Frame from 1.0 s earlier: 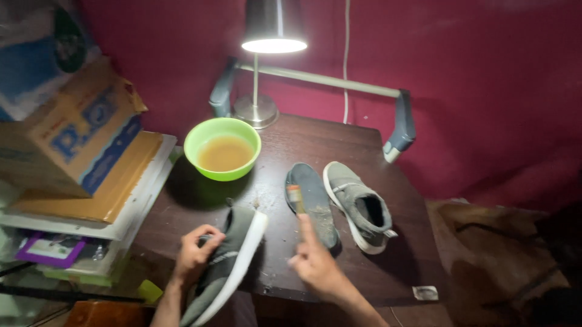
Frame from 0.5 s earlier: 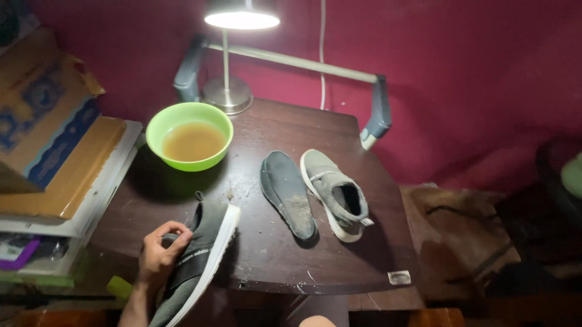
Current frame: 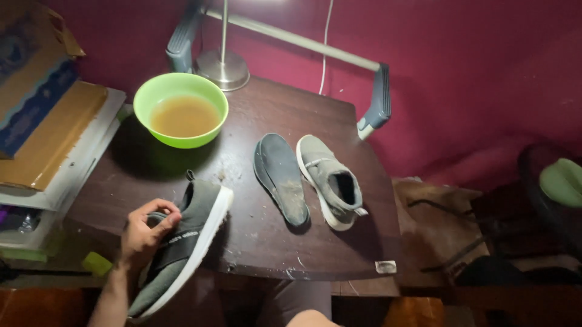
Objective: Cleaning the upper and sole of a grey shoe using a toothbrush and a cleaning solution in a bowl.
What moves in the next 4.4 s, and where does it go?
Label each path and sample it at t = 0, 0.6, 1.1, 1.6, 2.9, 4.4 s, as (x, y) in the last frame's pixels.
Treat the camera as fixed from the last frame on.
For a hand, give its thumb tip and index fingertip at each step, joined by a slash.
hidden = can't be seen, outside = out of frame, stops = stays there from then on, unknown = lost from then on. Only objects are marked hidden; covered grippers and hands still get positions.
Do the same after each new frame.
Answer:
grey sneaker with white sole: (184, 247) (194, 248) (198, 250) (204, 248) (176, 225) (175, 223)
yellow toothbrush: hidden (259, 208) (253, 207) (246, 205) (289, 218) (298, 222)
left hand: (179, 216)/(176, 219) (196, 226)/(195, 224) (199, 230)/(202, 224) (200, 237)/(207, 228) (229, 215)/(235, 192) (246, 192)/(225, 200)
right hand: (25, 319)/(23, 248) (285, 240)/(267, 215) (281, 241)/(261, 215) (278, 240)/(261, 212) (301, 239)/(292, 219) (307, 250)/(303, 225)

